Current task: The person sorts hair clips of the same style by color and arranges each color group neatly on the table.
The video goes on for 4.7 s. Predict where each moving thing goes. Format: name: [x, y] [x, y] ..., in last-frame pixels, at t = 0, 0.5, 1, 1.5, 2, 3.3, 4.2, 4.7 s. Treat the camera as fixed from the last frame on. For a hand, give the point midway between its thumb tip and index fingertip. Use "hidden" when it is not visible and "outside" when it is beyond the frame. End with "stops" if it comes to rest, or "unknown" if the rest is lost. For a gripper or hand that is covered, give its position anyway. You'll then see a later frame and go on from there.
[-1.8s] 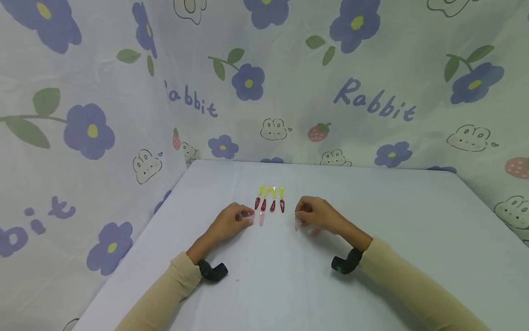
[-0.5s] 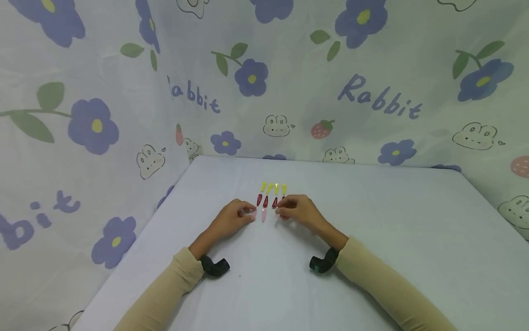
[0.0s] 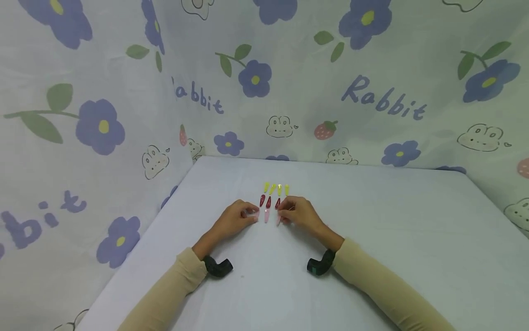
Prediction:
right hand: [273, 214] [272, 215] [271, 216] [270, 218] [270, 218] [302, 210] [320, 230] [321, 231]

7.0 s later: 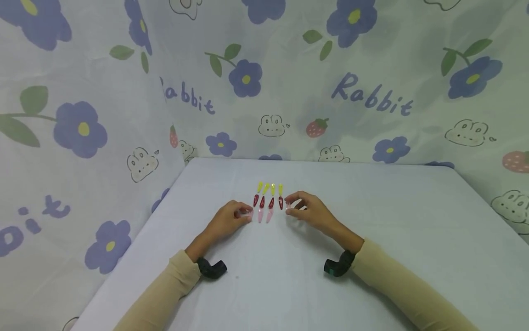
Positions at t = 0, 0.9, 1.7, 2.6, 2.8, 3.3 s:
pink snap hair clip: [288, 211] [282, 216] stops
right hand: [282, 208] [275, 217] [274, 224] stops

